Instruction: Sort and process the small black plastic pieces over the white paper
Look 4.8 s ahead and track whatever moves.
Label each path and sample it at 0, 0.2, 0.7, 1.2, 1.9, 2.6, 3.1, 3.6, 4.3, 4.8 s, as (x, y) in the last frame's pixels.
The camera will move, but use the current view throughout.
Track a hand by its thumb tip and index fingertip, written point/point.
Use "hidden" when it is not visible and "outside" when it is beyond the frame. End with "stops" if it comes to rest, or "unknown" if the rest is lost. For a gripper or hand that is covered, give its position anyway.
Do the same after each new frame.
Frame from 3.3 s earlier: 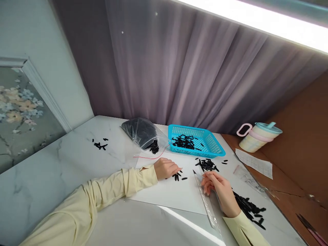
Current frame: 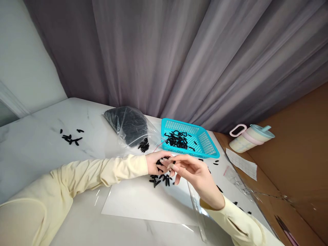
handful of black plastic pieces: hidden (162, 162) (158, 176) (159, 174) (158, 174) stops
small black plastic piece: (165, 162) (170, 172) (173, 181) stops
right hand: (172, 166)/(169, 162) (173, 174)/(175, 176) (175, 179)/(177, 185) (177, 176)/(174, 184) (177, 176)/(175, 188) (176, 175)/(175, 189) (176, 176)/(175, 188) (176, 176)/(175, 186) (177, 178)/(175, 181) (176, 179)/(176, 183)

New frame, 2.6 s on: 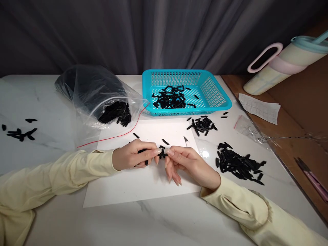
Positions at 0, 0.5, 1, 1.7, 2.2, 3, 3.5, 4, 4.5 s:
small black plastic piece: (164, 154) (164, 153) (163, 154) (163, 154) (163, 154) (164, 154) (164, 152) (165, 153) (173, 137)
left hand: (160, 152)/(155, 164) (160, 152)/(155, 164) (160, 152)/(157, 162) (161, 150)/(155, 163) (160, 152)/(157, 160) (160, 153)/(156, 156) (159, 151)/(156, 154) (158, 152)/(158, 154) (159, 151)/(161, 146)
right hand: (167, 149)/(168, 166) (167, 149)/(168, 165) (167, 150)/(167, 163) (168, 152)/(167, 156) (167, 155)/(168, 158) (167, 156)/(168, 156) (166, 156)/(167, 154) (166, 156)/(167, 152) (179, 134)/(179, 137)

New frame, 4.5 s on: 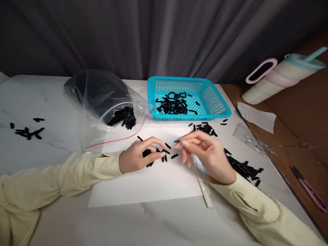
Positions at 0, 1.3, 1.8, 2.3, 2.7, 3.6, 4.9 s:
handful of black plastic pieces: (147, 152) (150, 158) (148, 158) (148, 158) (148, 159) stops
left hand: (163, 154)/(165, 149) (165, 163)/(161, 167) (165, 162)/(160, 166) (164, 162)/(161, 165) (164, 162)/(162, 164) (163, 161)/(162, 164) (162, 160)/(162, 162)
right hand: (183, 139)/(183, 141) (168, 145)/(179, 163) (170, 154)/(173, 172) (172, 153)/(173, 171) (172, 154)/(173, 167) (173, 155)/(172, 166) (173, 152)/(170, 166)

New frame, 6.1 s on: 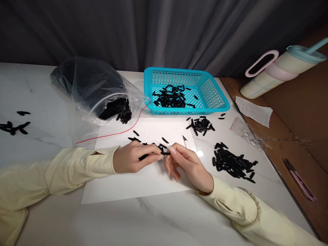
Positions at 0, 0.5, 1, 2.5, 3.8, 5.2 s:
small black plastic piece: (166, 154) (165, 154) (164, 154) (165, 161) stops
left hand: (159, 156)/(159, 158) (160, 159)/(157, 163) (158, 154)/(157, 163) (157, 158)/(148, 167) (159, 155)/(149, 167) (159, 157)/(151, 167)
right hand: (170, 148)/(170, 160) (169, 149)/(169, 160) (168, 152)/(167, 161) (162, 165)/(166, 167) (161, 166)/(161, 166) (163, 165)/(161, 163)

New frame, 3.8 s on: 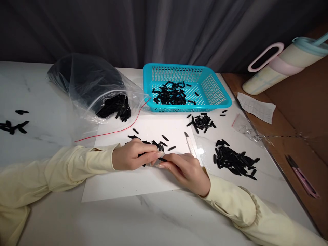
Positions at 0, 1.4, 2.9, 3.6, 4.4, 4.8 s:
right hand: (161, 164)/(161, 164) (164, 163)/(162, 161) (165, 161)/(161, 159) (165, 161)/(159, 156) (165, 162)/(159, 156) (165, 163)/(159, 158)

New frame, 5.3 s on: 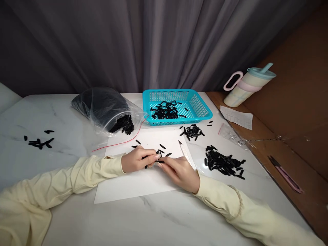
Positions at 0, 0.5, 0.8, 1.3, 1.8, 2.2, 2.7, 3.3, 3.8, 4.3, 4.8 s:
small black plastic piece: hidden hidden hidden hidden (153, 156) (154, 157) (158, 152) stops
left hand: (159, 156)/(150, 167) (157, 144)/(151, 156) (154, 139)/(152, 151) (155, 140)/(155, 149) (159, 147)/(159, 154) (159, 151)/(161, 153) (157, 146)/(154, 155) (157, 151)/(149, 164) (156, 148)/(150, 162) (155, 148)/(150, 163) (155, 148)/(151, 160)

